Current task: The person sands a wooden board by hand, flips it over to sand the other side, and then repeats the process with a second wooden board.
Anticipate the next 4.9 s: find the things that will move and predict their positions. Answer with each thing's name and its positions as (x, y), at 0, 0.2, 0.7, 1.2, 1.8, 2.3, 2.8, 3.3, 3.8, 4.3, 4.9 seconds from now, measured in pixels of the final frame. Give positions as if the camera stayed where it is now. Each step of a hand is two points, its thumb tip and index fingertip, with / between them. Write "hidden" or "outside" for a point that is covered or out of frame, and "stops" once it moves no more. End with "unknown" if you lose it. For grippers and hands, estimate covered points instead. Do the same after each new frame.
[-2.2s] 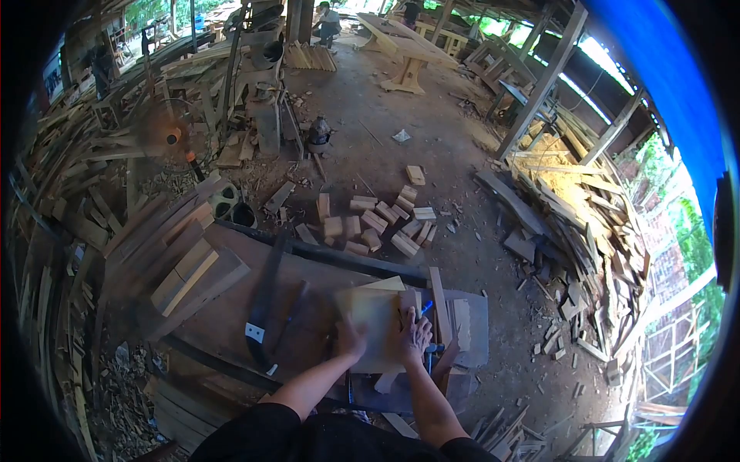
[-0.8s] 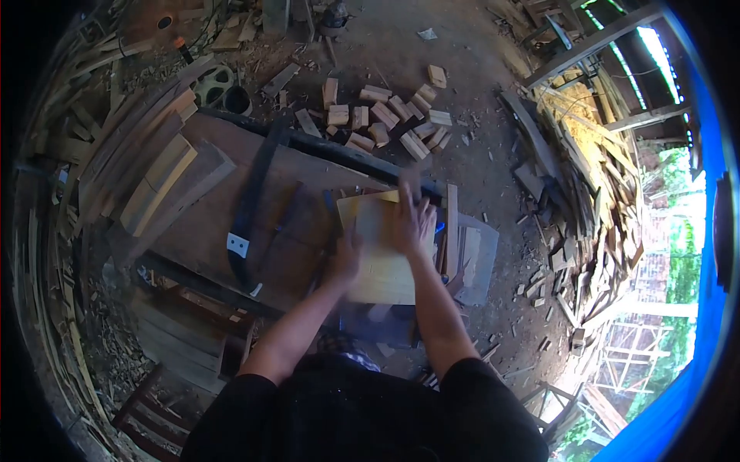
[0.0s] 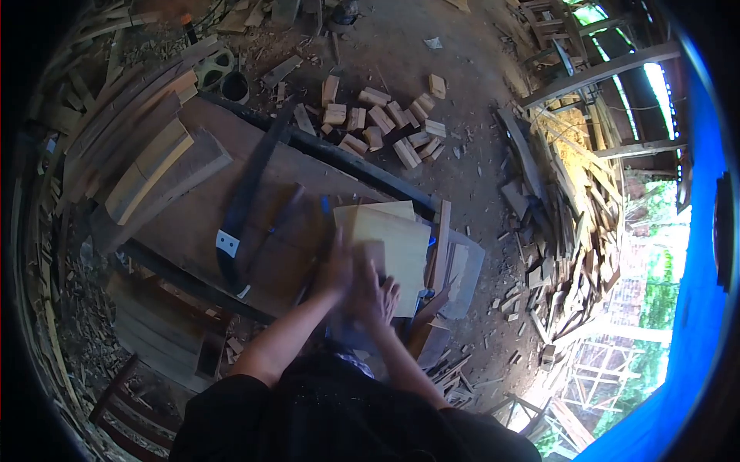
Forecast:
wooden sanding block: (373, 263) (411, 192) (393, 193) (383, 200) (419, 198) (436, 210) (438, 226) (438, 242) (447, 214) (439, 213) (442, 320)
left hand: (349, 248)/(339, 232) (353, 246)/(339, 231) (344, 242)/(336, 231) (345, 244)/(338, 234) (348, 244)/(337, 235) (369, 247)/(342, 225) (399, 256)/(401, 229) (399, 258)/(406, 231) (408, 257)/(414, 229) unknown
right hand: (365, 283)/(373, 258) (398, 209)/(410, 191) (385, 211)/(393, 187) (374, 219)/(382, 195) (406, 217)/(416, 194) (423, 231)/(434, 211) (429, 245)/(443, 224) (431, 258)/(442, 243) (442, 228)/(454, 217) (436, 230)/(446, 217) (438, 341)/(449, 328)

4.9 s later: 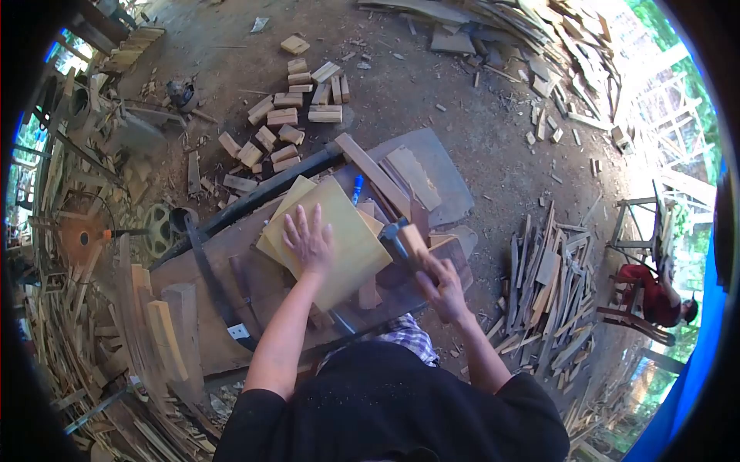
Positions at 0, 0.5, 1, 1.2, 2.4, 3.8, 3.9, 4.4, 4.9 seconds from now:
wooden sanding block: (415, 248) (438, 158) (438, 170) stops
left hand: (328, 227)/(316, 204) (355, 291)/(339, 263) (348, 313)/(333, 288) (339, 334)/(323, 318) (339, 393)/(339, 391) (243, 355)/(246, 353) (230, 351)/(232, 348) (253, 352)/(246, 347) (257, 338)/(242, 342)
right hand: (420, 277)/(423, 253) (437, 175)/(451, 149) (452, 190)/(456, 180) (421, 245)/(419, 241) (368, 340)/(372, 336) (272, 356)/(272, 351) (273, 356)/(273, 351) (306, 329)/(305, 323) (309, 351)/(310, 346)

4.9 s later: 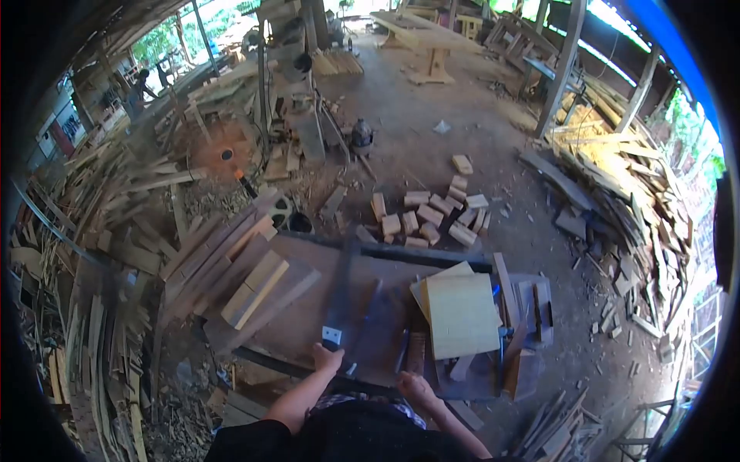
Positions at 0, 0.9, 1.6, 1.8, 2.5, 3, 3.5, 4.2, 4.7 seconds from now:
dark hand saw with metal plate: (339, 303) (375, 295) (378, 290) (376, 288) (374, 283) (372, 277) (377, 287) (363, 269) (369, 293)
left hand: (343, 351)/(321, 345) (375, 353)/(370, 343) (387, 337)/(386, 335) (389, 332)/(387, 329) (351, 366)/(357, 360) (184, 400)/(194, 396) (148, 423)/(161, 421) (143, 391)/(157, 390) (175, 438)/(198, 447)
right hand: (398, 383)/(398, 380) (375, 334)/(370, 338) (384, 336)/(390, 334) (381, 337)/(388, 335) (380, 341)/(387, 335) (374, 339)/(379, 337) (373, 342)/(377, 338) (370, 340)/(374, 334) (377, 361)/(386, 351)

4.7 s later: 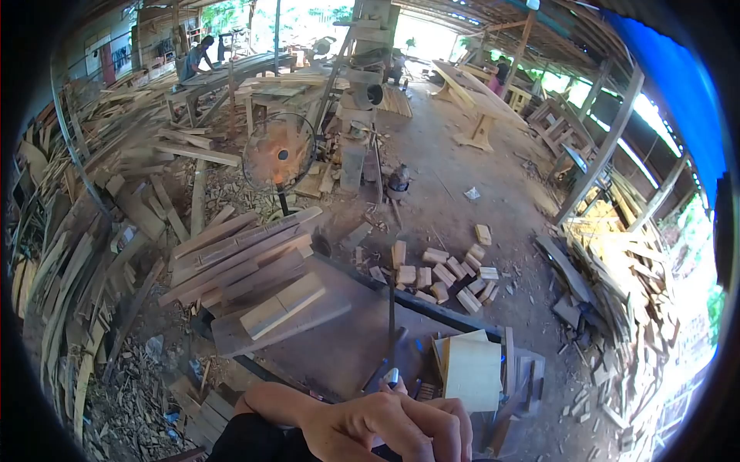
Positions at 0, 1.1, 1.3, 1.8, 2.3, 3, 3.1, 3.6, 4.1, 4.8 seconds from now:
dark hand saw with metal plate: (392, 338) (395, 342) (396, 342) (395, 346) (392, 344) (393, 345) (393, 344) (392, 346) (397, 348) (402, 355)
right hand: (391, 403)/(397, 395) (382, 381)/(393, 382) (384, 381)/(393, 383) (384, 382)/(393, 384) (382, 383)/(391, 384) (381, 383)/(391, 384) (381, 382)/(392, 384) (380, 383)/(392, 384) (384, 381)/(394, 381) (388, 382)/(393, 381)

